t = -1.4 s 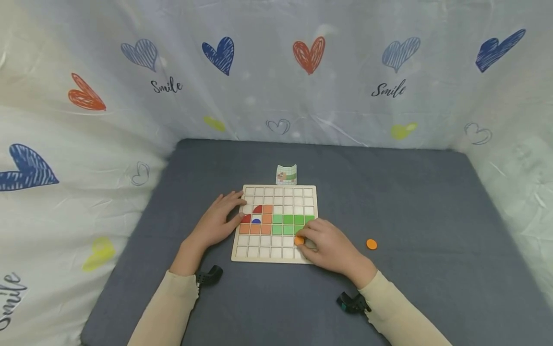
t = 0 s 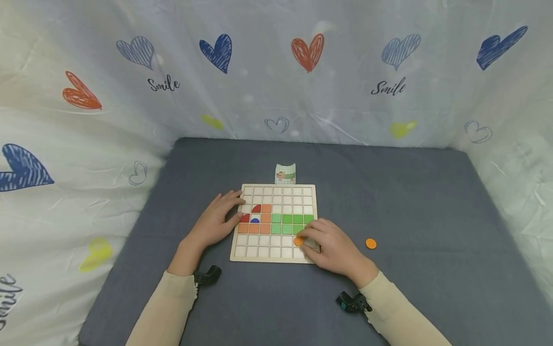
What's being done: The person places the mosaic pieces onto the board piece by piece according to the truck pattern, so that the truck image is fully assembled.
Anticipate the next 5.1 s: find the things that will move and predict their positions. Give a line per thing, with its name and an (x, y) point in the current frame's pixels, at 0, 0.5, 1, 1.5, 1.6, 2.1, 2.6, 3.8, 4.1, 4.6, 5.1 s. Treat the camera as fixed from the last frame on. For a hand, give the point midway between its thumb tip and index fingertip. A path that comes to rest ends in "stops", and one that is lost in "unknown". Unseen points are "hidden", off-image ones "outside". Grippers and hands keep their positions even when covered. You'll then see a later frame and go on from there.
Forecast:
orange round mosaic piece: (371, 243) (371, 243) (371, 243) (371, 243) (371, 243) (370, 244) (369, 245) (331, 235) (300, 233) (272, 236) (252, 241)
right hand: (298, 243) (313, 236) (331, 235) (355, 238) (358, 239) (363, 243) (364, 245) (327, 236) (297, 236) (268, 238) (247, 243)

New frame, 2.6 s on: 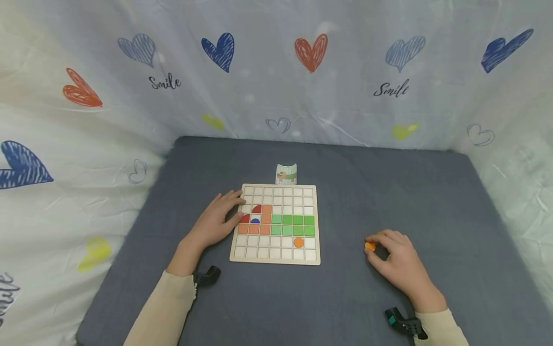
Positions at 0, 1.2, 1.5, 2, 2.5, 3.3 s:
orange round mosaic piece: (370, 247) (331, 237) (300, 235) (272, 237) (252, 242) (252, 241)
right hand: (364, 247) (327, 237) (297, 237) (268, 239) (247, 244) (247, 243)

